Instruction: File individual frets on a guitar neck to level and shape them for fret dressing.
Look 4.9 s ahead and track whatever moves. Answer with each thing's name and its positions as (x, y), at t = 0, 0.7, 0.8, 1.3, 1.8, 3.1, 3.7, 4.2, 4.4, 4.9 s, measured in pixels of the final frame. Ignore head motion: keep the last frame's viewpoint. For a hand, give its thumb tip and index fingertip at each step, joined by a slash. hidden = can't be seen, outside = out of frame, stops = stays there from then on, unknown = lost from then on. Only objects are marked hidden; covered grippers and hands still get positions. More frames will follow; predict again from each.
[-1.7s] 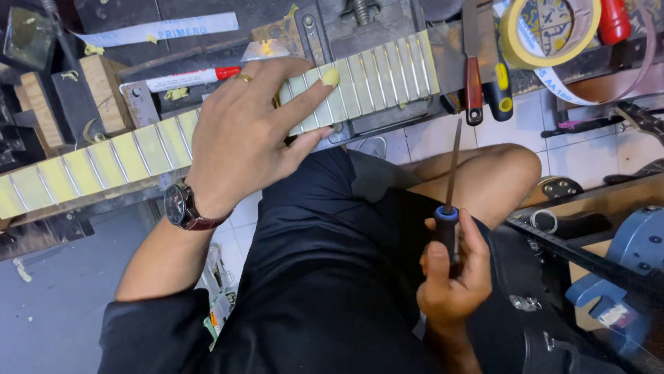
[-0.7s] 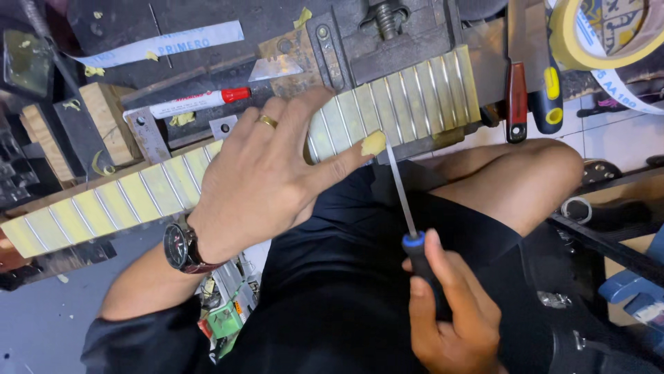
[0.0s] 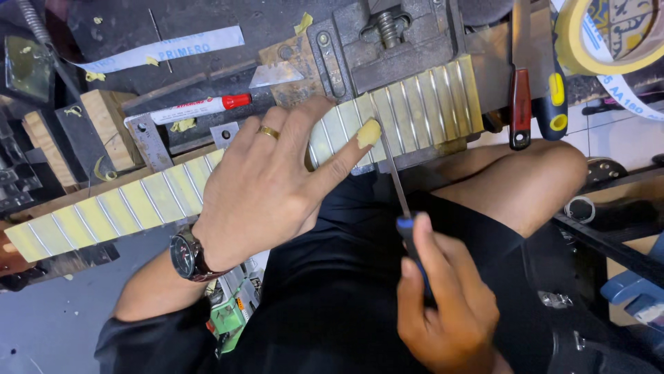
fret file with black and blue handle: (405, 212) (394, 178) (404, 219) (402, 201) (393, 167) (403, 211) (399, 192) (420, 205) (428, 211) (447, 223)
left hand: (310, 157)/(357, 132) (318, 158)/(356, 134) (312, 159)/(357, 133) (307, 151)/(371, 140) (310, 155)/(366, 145) (309, 150)/(380, 154) (318, 144)/(381, 150) (332, 147)/(379, 155) (326, 145)/(374, 149) (331, 154)/(370, 159)
right hand: (412, 261)/(419, 222) (398, 226)/(403, 184) (409, 263)/(417, 230) (404, 248)/(411, 208) (400, 217)/(402, 172) (412, 258)/(420, 212) (410, 244)/(419, 200) unknown

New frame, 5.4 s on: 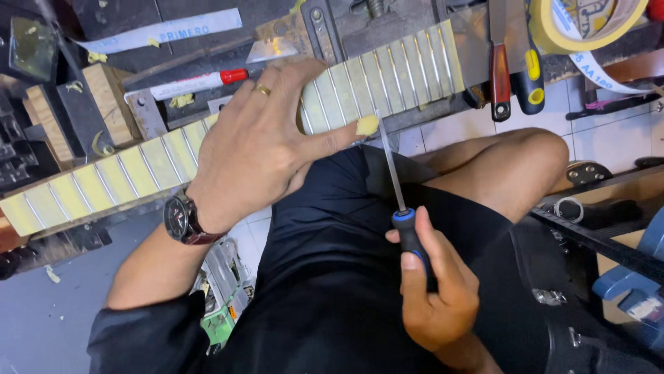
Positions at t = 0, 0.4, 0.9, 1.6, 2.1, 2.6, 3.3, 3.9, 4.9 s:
fret file with black and blue handle: (402, 206) (400, 200) (387, 154) (401, 162) (386, 143) (379, 122) (396, 162) (408, 145) (386, 142)
left hand: (325, 120)/(361, 116) (315, 116)/(366, 117) (311, 111)/(367, 116) (332, 118)/(369, 116) (320, 114)/(369, 118) (323, 117)/(364, 110) (306, 118)/(362, 102) (330, 113)/(360, 101) (313, 118)/(356, 101)
right hand: (412, 245)/(421, 201) (405, 237)/(416, 201) (392, 208)/(399, 171) (409, 210)/(421, 171) (392, 193)/(397, 156) (394, 178)/(400, 133) (405, 212)/(415, 172) (417, 194)/(426, 148) (403, 201)/(390, 160)

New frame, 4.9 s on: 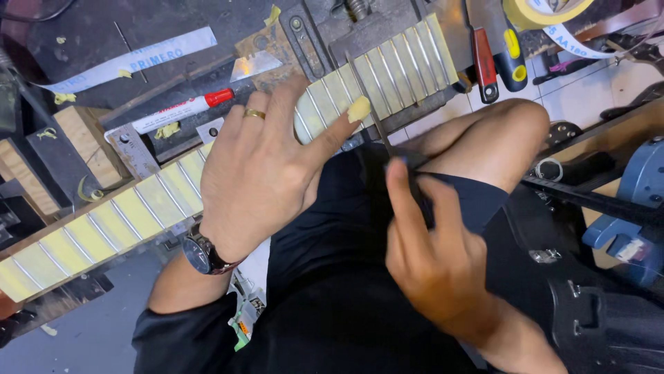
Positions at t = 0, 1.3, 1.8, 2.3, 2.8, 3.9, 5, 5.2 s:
fret file with black and blue handle: (387, 146) (409, 183) (399, 161) (377, 123) (387, 139) (381, 138) (400, 181) (404, 191)
left hand: (310, 133)/(351, 111) (304, 137)/(352, 111) (304, 137)/(352, 112) (311, 136)/(351, 116) (304, 136)/(351, 113) (308, 137)/(351, 114) (323, 133)/(357, 117) (302, 130)/(364, 113)
right hand: (412, 202)/(395, 165) (416, 222)/(418, 183) (410, 205)/(410, 167) (412, 199)/(381, 143) (402, 188)/(402, 149) (409, 186)/(381, 159) (418, 221)/(397, 194) (416, 227)/(408, 206)

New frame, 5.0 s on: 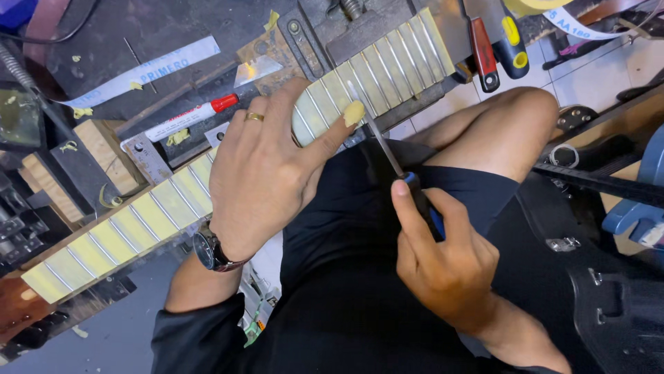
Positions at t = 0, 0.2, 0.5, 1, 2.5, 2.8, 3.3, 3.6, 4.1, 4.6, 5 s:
fret file with black and blue handle: (400, 173) (405, 183) (382, 128) (385, 136) (379, 120) (408, 177) (449, 173) (413, 192) (413, 196) (381, 129) (475, 164)
left hand: (322, 131)/(354, 113) (301, 129)/(361, 109) (309, 130)/(352, 112) (307, 128)/(358, 110) (301, 130)/(360, 106) (304, 128)/(360, 104) (338, 125)/(353, 116) (321, 122)/(360, 118) (310, 123)/(361, 106) (307, 128)/(355, 105) (321, 123)/(341, 99)
right hand: (420, 211)/(398, 186) (419, 218)/(409, 197) (407, 181)/(392, 151) (401, 182)/(398, 148) (409, 174)/(387, 145) (413, 209)/(415, 178) (467, 214)/(472, 176) (434, 228)/(438, 192) (418, 223)/(411, 200) (398, 181)/(388, 150) (491, 208)/(496, 161)

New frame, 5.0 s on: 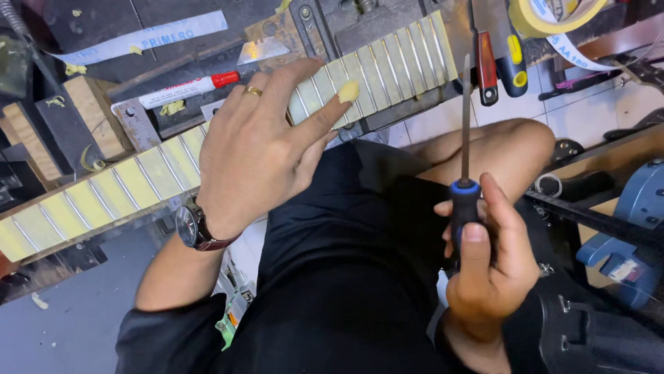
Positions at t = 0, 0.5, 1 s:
fret file with black and blue handle: (465, 178) (423, 192) (403, 182)
left hand: (321, 118)/(344, 96) (346, 127)/(343, 77) (334, 119)/(353, 114)
right hand: (476, 222)/(485, 178) (421, 246)/(446, 193) (413, 231)/(420, 187)

